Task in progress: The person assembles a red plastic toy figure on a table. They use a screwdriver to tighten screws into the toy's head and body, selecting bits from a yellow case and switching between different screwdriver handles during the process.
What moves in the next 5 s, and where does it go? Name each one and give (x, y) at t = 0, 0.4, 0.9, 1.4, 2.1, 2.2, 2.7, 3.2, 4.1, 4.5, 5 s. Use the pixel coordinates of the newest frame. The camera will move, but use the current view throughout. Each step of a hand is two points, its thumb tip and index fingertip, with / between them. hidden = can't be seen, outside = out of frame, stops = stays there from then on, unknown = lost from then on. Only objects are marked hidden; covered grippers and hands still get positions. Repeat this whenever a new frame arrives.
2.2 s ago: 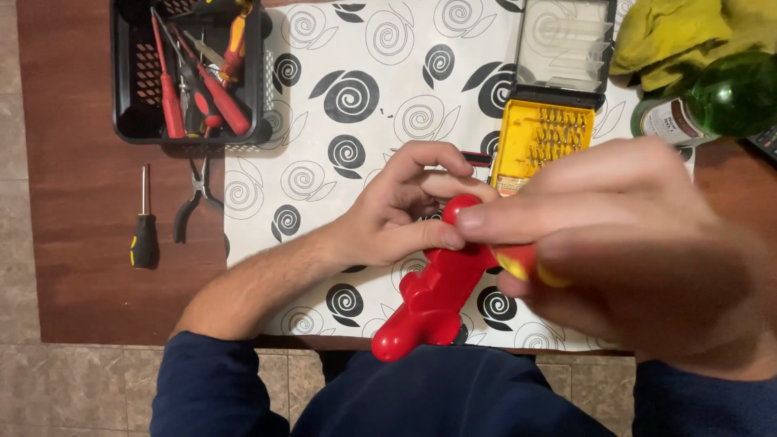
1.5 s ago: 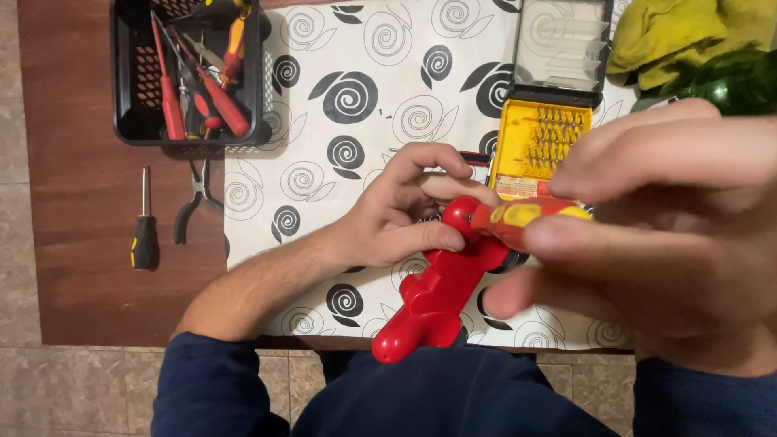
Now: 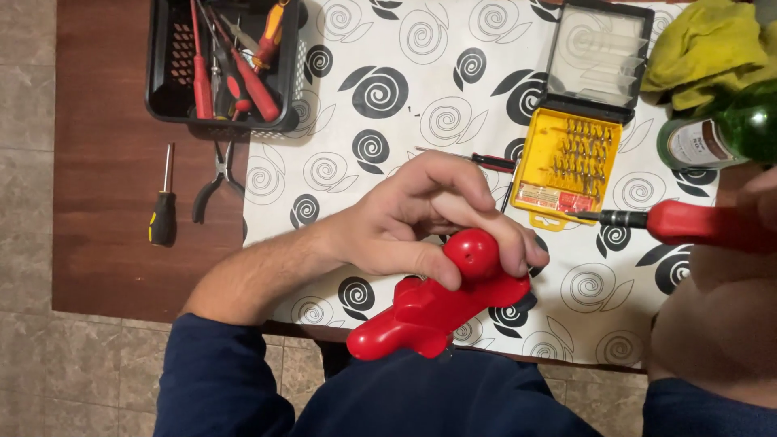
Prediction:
red plastic game controller: (442, 301) (439, 302) (449, 230) (477, 257) stops
red and yellow screwdriver handle: (698, 223) (698, 218) (684, 112) (611, 147) (667, 159) (677, 163) (662, 195) (670, 207) (643, 214) (647, 220) (568, 264)
small metal screwdriver bit: (583, 215) (587, 210) (560, 189) (544, 200) (583, 188) (587, 187) hidden hidden hidden (563, 160) hidden
left hand: (455, 270)/(484, 214) (457, 273)/(485, 213) (485, 189)/(510, 174) (552, 243)/(545, 199) (559, 196)/(550, 194) (585, 212)/(603, 176) (603, 192)/(626, 188) (591, 190)/(606, 186) (583, 197)/(587, 190) (547, 158)/(555, 156) (561, 179)/(568, 185)
right hand: (761, 201)/(747, 212) (776, 196)/(751, 196) (739, 75)/outside (651, 117)/(660, 102) (720, 130)/(728, 121) (735, 138)/(745, 133) (710, 177)/(706, 174) (691, 205)/(695, 188) (618, 221)/(644, 197) (639, 225)/(629, 208) (559, 271)/(547, 254)

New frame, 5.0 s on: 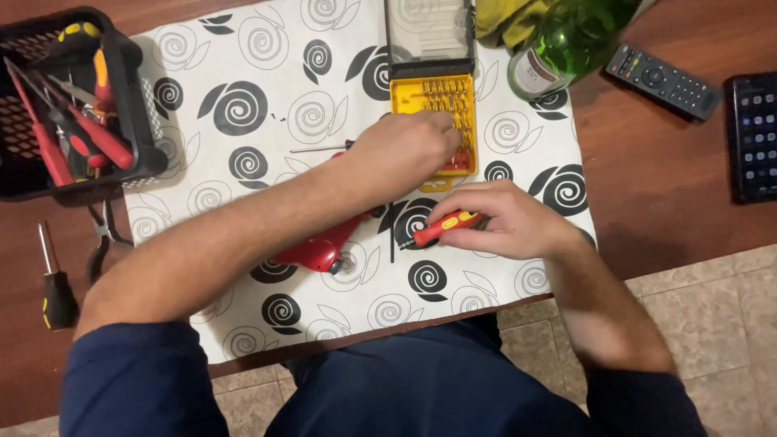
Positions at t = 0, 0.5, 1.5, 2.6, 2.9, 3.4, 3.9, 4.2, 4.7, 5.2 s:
red plastic game controller: (325, 238) (325, 238) (327, 218) (319, 219) (323, 223) (322, 231) (312, 241) (301, 233) (300, 211) (294, 237)
red and yellow screwdriver handle: (444, 226) (446, 221) (430, 164) stops
thin black rod tool: (392, 226) (392, 226) (392, 226) (392, 226) (392, 226) (393, 213) (389, 215) (382, 233) (414, 194) (417, 186)
left hand: (431, 147)/(440, 150) (451, 154)/(446, 152) (356, 188)/(359, 175) (332, 174)/(311, 156) (354, 210)/(323, 176) (353, 222)/(342, 181) (344, 239)/(353, 199) (341, 221)/(366, 163) (325, 184)/(353, 138) (338, 214)/(377, 178)
right hand: (442, 234)/(428, 222) (443, 232)/(430, 217) (440, 170)/(439, 170) (510, 139)/(483, 143) (443, 205)/(428, 210) (399, 239)/(394, 237) (405, 266)/(390, 263) (394, 264)/(381, 257) (409, 177)/(421, 155) (414, 154)/(418, 122)

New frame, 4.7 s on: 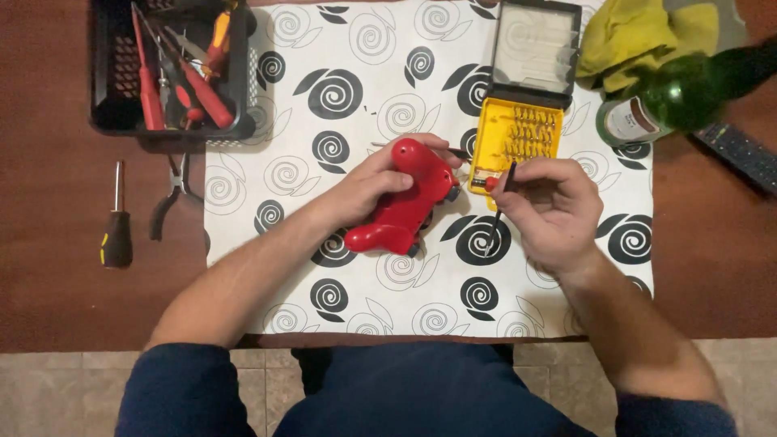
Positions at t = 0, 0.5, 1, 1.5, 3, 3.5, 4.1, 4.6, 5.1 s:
red plastic game controller: (406, 200) (402, 225) (371, 224) (367, 212) (375, 208) (380, 212) (377, 215) (377, 210) (367, 203)
thin black rod tool: (500, 209) (499, 198) (480, 254) (431, 181) stops
slim black and red screwdriver: (452, 152) (452, 152) (452, 152) (469, 123) (469, 189) (458, 192) (450, 195) (539, 150) (536, 180)
left hand: (415, 181)/(446, 144) (425, 212)/(465, 186) (374, 205)/(408, 164) (376, 179)/(393, 145) (387, 180)/(418, 156) (399, 178)/(424, 155) (405, 177)/(429, 159) (390, 187)/(418, 160) (350, 192)/(374, 157)
right hand: (499, 191)/(518, 172) (507, 170)/(521, 141) (441, 193)/(443, 181) (470, 139)/(474, 114) (463, 213)/(468, 189) (450, 216)/(453, 187) (415, 205)/(412, 200) (543, 170)/(522, 144) (548, 195)/(556, 177)

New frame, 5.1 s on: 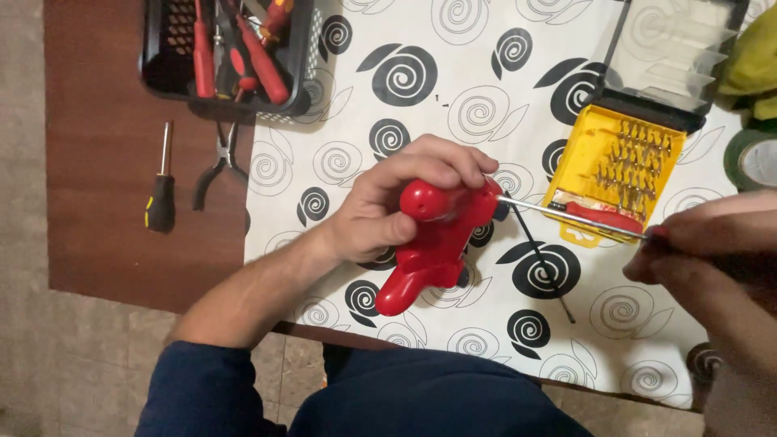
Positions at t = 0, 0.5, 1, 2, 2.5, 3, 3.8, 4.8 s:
red plastic game controller: (435, 240) (415, 288) (416, 278) (427, 234) (427, 230) (440, 249) (440, 240) (453, 211)
slim black and red screwdriver: (649, 238) (546, 281) (516, 281) (505, 192) (513, 187) (504, 187) (512, 182) (520, 191)
left hand: (415, 222)/(453, 186) (404, 270)/(452, 231) (415, 259)/(457, 223) (463, 195)/(481, 161) (460, 189)/(477, 150) (474, 189)/(491, 182) (467, 200)/(478, 153) (489, 193)/(465, 172)
right hand: (658, 258)/(678, 238) (567, 319)/(548, 270) (552, 376)/(536, 269) (539, 200)/(521, 186) (521, 204)/(513, 188) (524, 192)/(523, 191) (525, 202)/(522, 194) (533, 201)/(535, 192)

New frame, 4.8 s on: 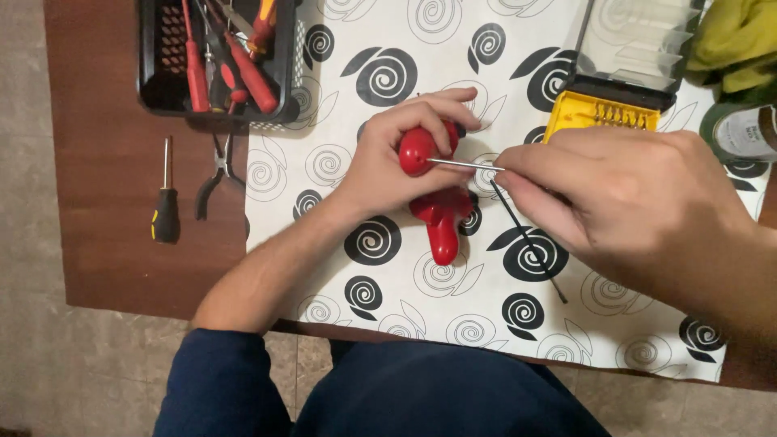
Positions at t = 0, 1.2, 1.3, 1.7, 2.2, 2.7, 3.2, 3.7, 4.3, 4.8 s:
red plastic game controller: (437, 194) (433, 204) (433, 205) (432, 201) (431, 219) (432, 207) (439, 230) (447, 222) (446, 234) (446, 232)
slim black and red screwdriver: (498, 169) (475, 187) (472, 191) (513, 191) (483, 172) (509, 170) (488, 164) (552, 170) (522, 178) (543, 177)
left hand: (470, 174)/(446, 155) (465, 179)/(447, 181) (467, 179)/(445, 183) (471, 157)/(449, 162) (465, 175)/(455, 178) (473, 158)/(456, 159) (492, 174)/(476, 172) (504, 177)/(483, 177) (501, 189)/(477, 188) (511, 196)/(483, 187)
right hand: (510, 177)/(512, 168) (530, 203)/(493, 187) (525, 206)/(487, 190) (509, 201)/(505, 206) (504, 189)/(493, 164) (518, 169)/(498, 182) (511, 171)/(513, 150) (561, 147)/(553, 189) (548, 149)/(555, 175) (547, 195)/(563, 155)

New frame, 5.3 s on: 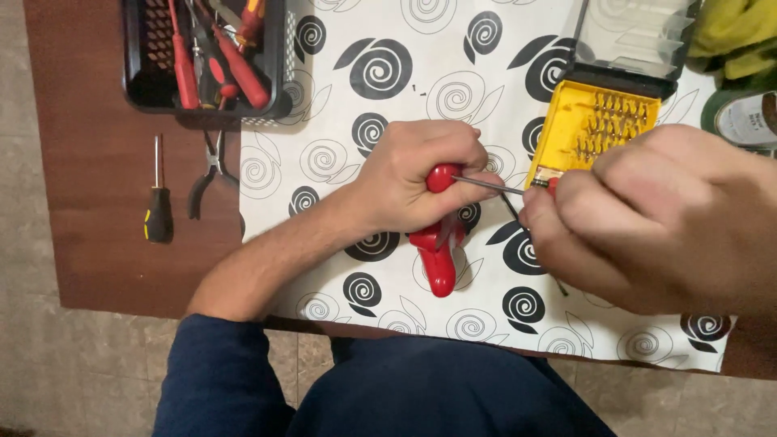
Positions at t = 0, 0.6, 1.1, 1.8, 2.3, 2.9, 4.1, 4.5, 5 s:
red plastic game controller: (439, 228) (435, 229) (441, 223) (435, 223) (435, 233) (444, 209) (470, 163) (475, 162) (477, 158)
slim black and red screwdriver: (520, 192) (514, 189) (567, 174) (560, 169) (531, 187) (628, 100) (557, 107) (558, 108) (565, 101)
left hand: (500, 185)/(466, 183) (493, 172)/(459, 183) (496, 177)/(477, 173) (494, 181)/(466, 183) (494, 194)/(465, 192) (489, 178)/(451, 143) (501, 172)/(493, 87) (490, 179)/(498, 69) (489, 175)/(490, 57)
right hand: (538, 220)/(540, 195) (516, 203)/(557, 203) (573, 157)/(576, 155) (574, 143)/(563, 184) (524, 214)/(627, 210) (521, 191)/(590, 133) (477, 173)/(530, 132) (480, 169)/(535, 131) (479, 166)/(539, 125)

